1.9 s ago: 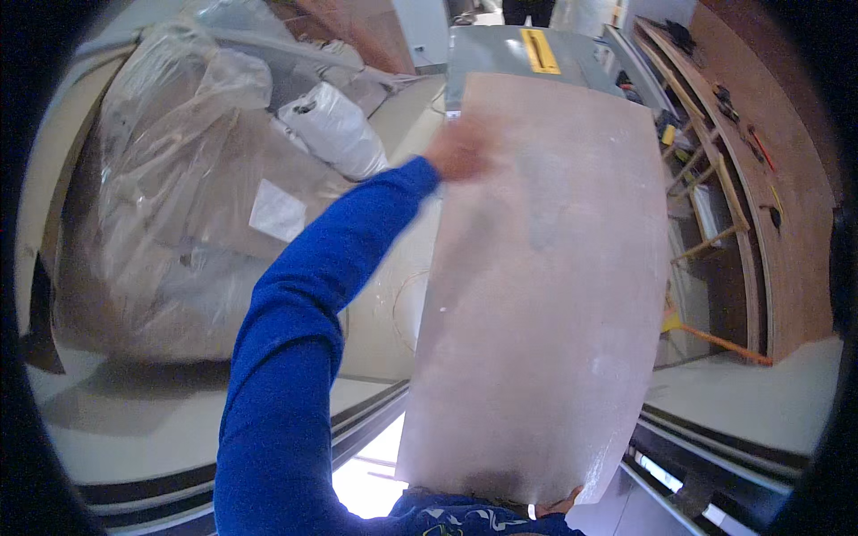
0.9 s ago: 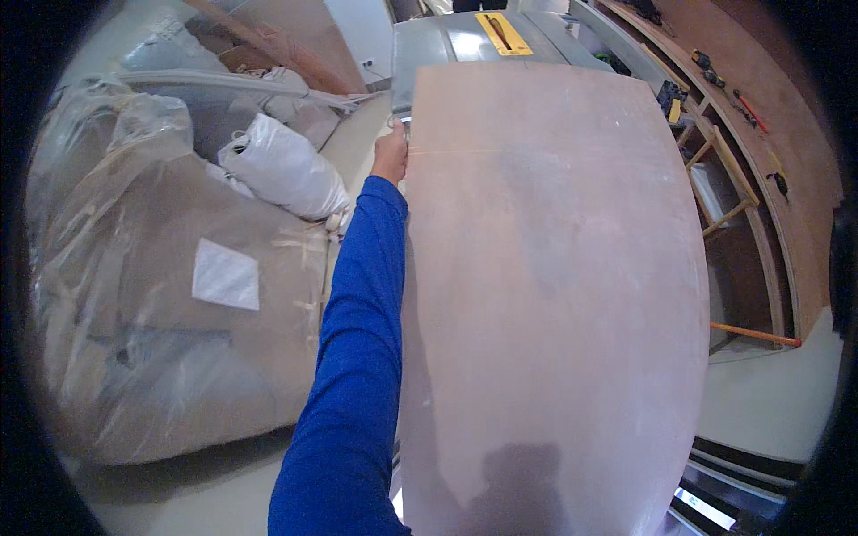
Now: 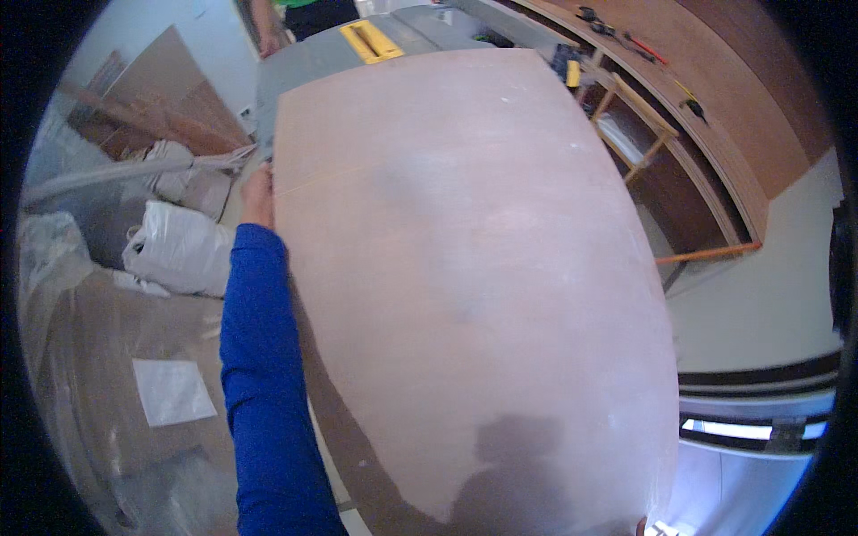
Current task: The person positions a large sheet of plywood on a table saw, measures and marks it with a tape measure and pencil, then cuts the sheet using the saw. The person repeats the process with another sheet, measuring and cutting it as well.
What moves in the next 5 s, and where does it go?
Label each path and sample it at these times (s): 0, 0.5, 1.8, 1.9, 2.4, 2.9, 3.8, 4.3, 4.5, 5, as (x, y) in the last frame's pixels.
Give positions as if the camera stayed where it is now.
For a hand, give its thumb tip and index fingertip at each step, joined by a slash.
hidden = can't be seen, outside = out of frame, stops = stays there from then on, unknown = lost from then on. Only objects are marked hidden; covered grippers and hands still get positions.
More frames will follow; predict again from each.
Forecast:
plywood sheet: (476, 261) (497, 314) (542, 391) (548, 388) (544, 380) (547, 381) (544, 384) (555, 388) (557, 391) (548, 383)
left hand: (265, 159)/(278, 164) (269, 338)/(303, 330) (393, 520)/(383, 512) (396, 522)/(384, 514) (387, 516)/(387, 532) (408, 534)/(387, 531) outside outside outside outside
right hand: (651, 504)/(627, 500) (646, 520)/(622, 513) (688, 468)/(663, 464) (688, 469)/(663, 464) (681, 463)/(657, 459) (692, 460)/(669, 454) (687, 458)/(664, 452) (685, 459)/(662, 452) (689, 457)/(670, 448) (692, 439)/(678, 429)

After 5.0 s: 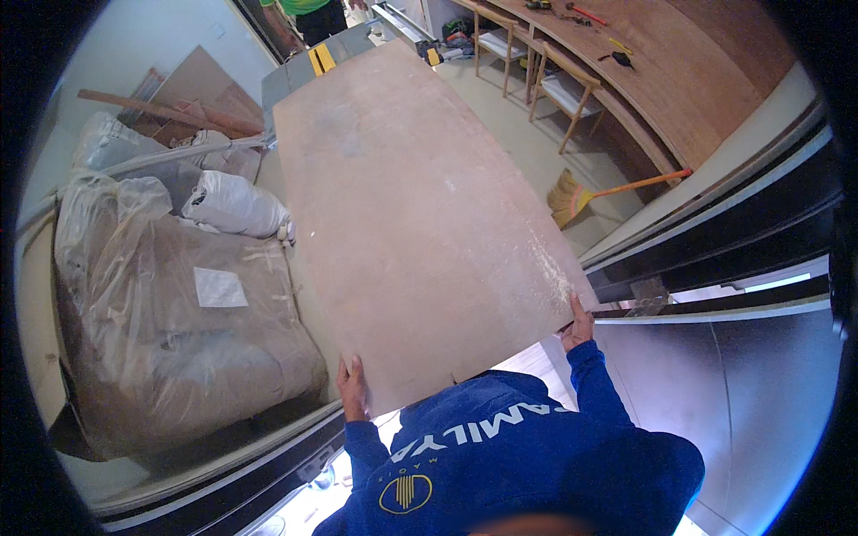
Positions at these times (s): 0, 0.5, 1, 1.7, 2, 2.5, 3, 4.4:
plywood sheet: (416, 214) (412, 207) (410, 205) (409, 201) (406, 198) (405, 195) (404, 193) (398, 175)
left hand: (355, 357)/(348, 350) (349, 351)/(349, 344) (348, 347)/(347, 340) (349, 343)/(341, 335) (344, 339)/(344, 332) (344, 335)/(343, 330) (346, 332)/(339, 325) (339, 312)/(335, 306)
right hand: (574, 294)/(568, 292) (572, 289)/(568, 290) (571, 287)/(568, 286) (566, 284)/(564, 283) (565, 280)/(567, 277) (564, 278)/(568, 274) (564, 274)/(564, 275) (552, 251)/(550, 255)

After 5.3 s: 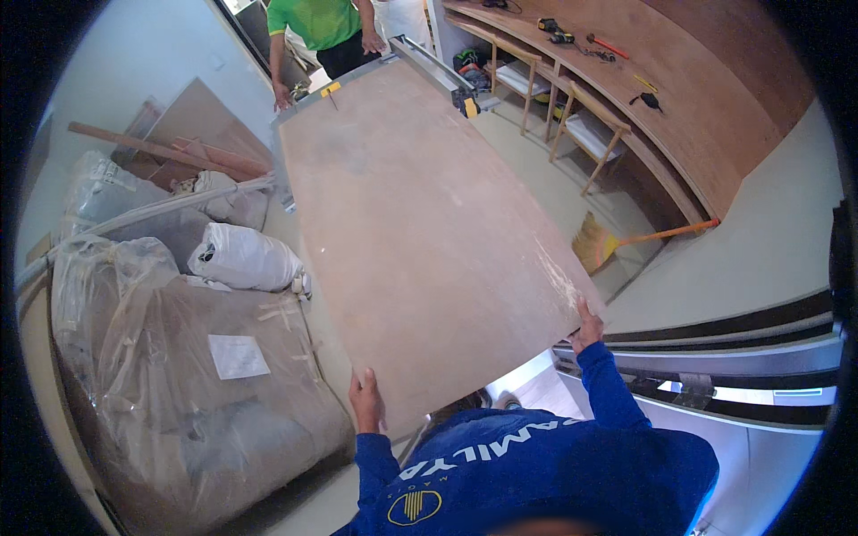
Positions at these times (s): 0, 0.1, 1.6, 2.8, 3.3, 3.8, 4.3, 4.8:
plywood sheet: (424, 228) (424, 226) (400, 188) (382, 163) (382, 149) (375, 152) (362, 150) (361, 141)
left hand: (369, 372)/(365, 362) (368, 369)/(364, 360) (343, 313)/(341, 310) (324, 280)/(326, 294) (324, 274)/(324, 286) (324, 270)/(325, 280) (321, 265)/(322, 279) (315, 247)/(315, 261)
right hand: (582, 300)/(579, 302) (581, 298)/(578, 300) (551, 246)/(554, 260) (519, 221)/(525, 227) (492, 171)/(494, 163) (419, 122)/(420, 104) (416, 113)/(414, 97) (409, 104)/(409, 90)

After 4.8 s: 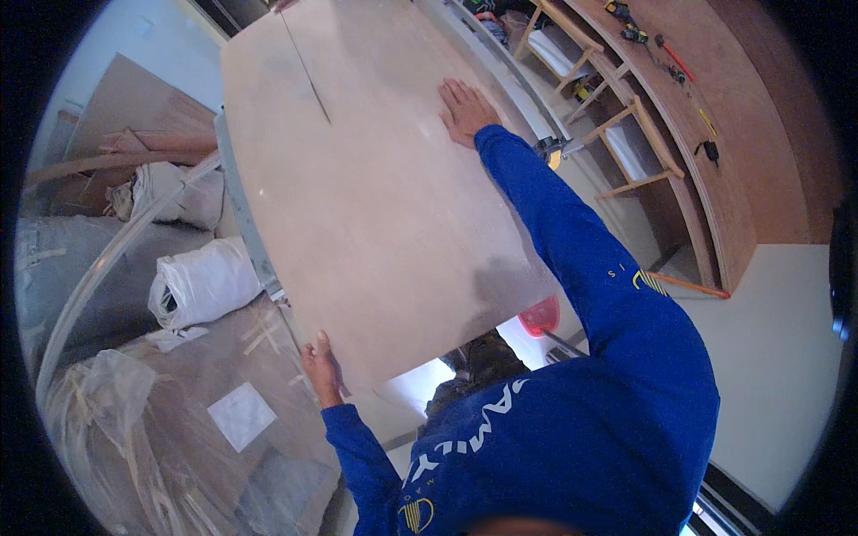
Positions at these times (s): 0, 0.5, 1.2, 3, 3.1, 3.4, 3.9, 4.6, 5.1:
plywood sheet: (369, 174) (366, 176) (360, 154) (341, 115) (341, 113) (332, 94) (335, 139) (320, 101) (318, 95)
left hand: (320, 334)/(319, 340) (311, 314)/(304, 327) (306, 325)/(287, 319) (260, 228)/(244, 230) (260, 227)/(243, 229) (263, 220)/(245, 219) (264, 185)/(245, 182) (251, 170)/(237, 174) (249, 165)/(234, 168)
right hand: (443, 112)/(443, 85) (432, 91)/(433, 68) (421, 79)/(422, 57) (426, 109)/(423, 81) (427, 108)/(425, 80) (424, 95)/(422, 70) (421, 65)/(415, 47) (407, 59)/(402, 42) (405, 56)/(399, 38)

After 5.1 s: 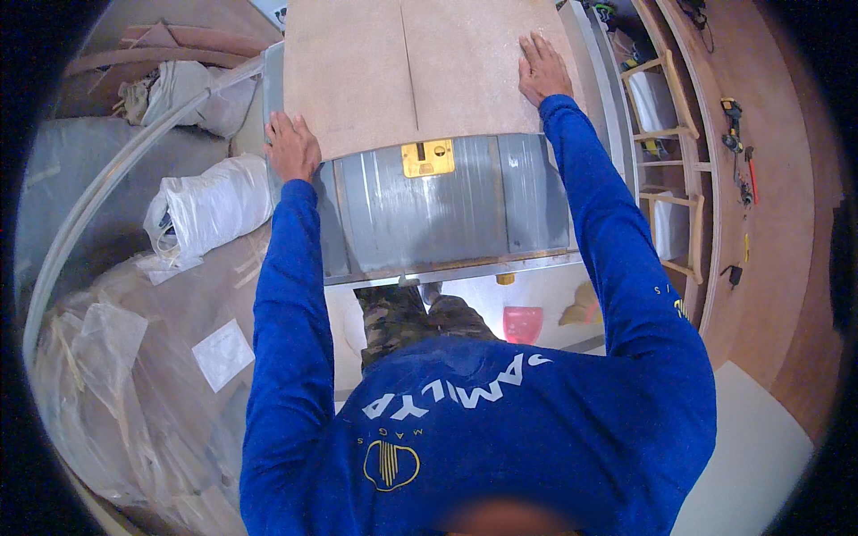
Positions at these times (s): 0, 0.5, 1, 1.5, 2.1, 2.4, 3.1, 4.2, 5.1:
plywood sheet: (409, 64) (404, 61) (409, 58) (407, 59) (405, 53) (405, 52) (406, 28) (340, 9) (277, 231)
left hand: (300, 118)/(279, 113) (300, 113)/(280, 110) (298, 108)/(277, 104) (297, 108)/(277, 103) (297, 109)/(277, 105) (298, 109)/(279, 105) (300, 112)/(280, 107) (310, 109)/(290, 131) (267, 343)/(257, 349)
right hand: (522, 61)/(523, 38) (521, 55)/(522, 34) (519, 52)/(520, 30) (519, 53)/(519, 30) (519, 54)/(521, 31) (518, 55)/(521, 32) (519, 59)/(522, 36) (539, 69)/(539, 47) (550, 47)/(545, 36)

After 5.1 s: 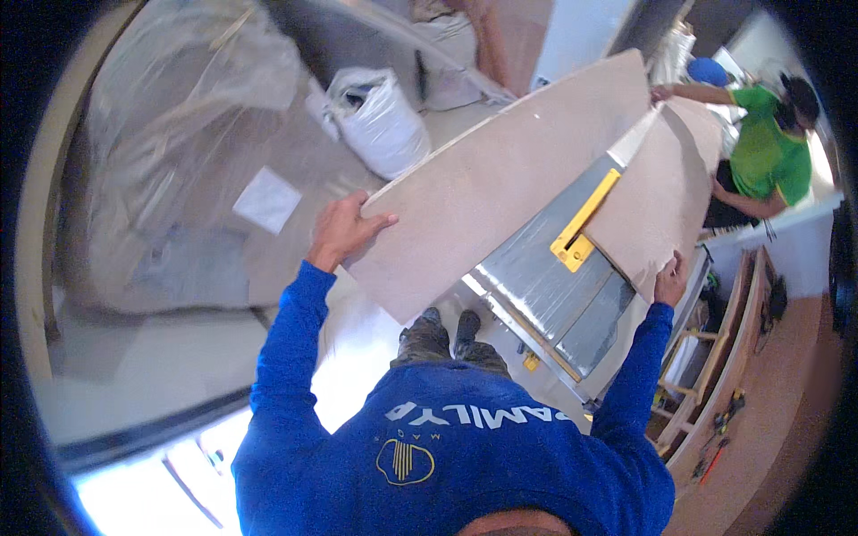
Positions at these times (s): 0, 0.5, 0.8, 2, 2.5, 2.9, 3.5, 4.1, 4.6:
plywood sheet: (489, 181) (331, 370) (281, 439) (219, 522) (222, 526) (226, 495) (211, 469) (211, 325) (229, 171)
wide cut plywood panel: (657, 194) (726, 416) stops
left hand: (394, 216)/(368, 212) (269, 437)/(246, 435) (248, 483)/(230, 481) outside outside (167, 520)/(158, 520) (152, 492)/(143, 490) (127, 363)/(109, 350) (144, 164)/(124, 133)
right hand: (671, 257)/(673, 250) (452, 275)/(449, 221) (356, 367)/(338, 336) (252, 475)/(246, 460) (253, 483)/(249, 475) (255, 474)/(247, 468) (282, 427)/(280, 419) (334, 331)/(338, 314) (354, 233)/(357, 217)

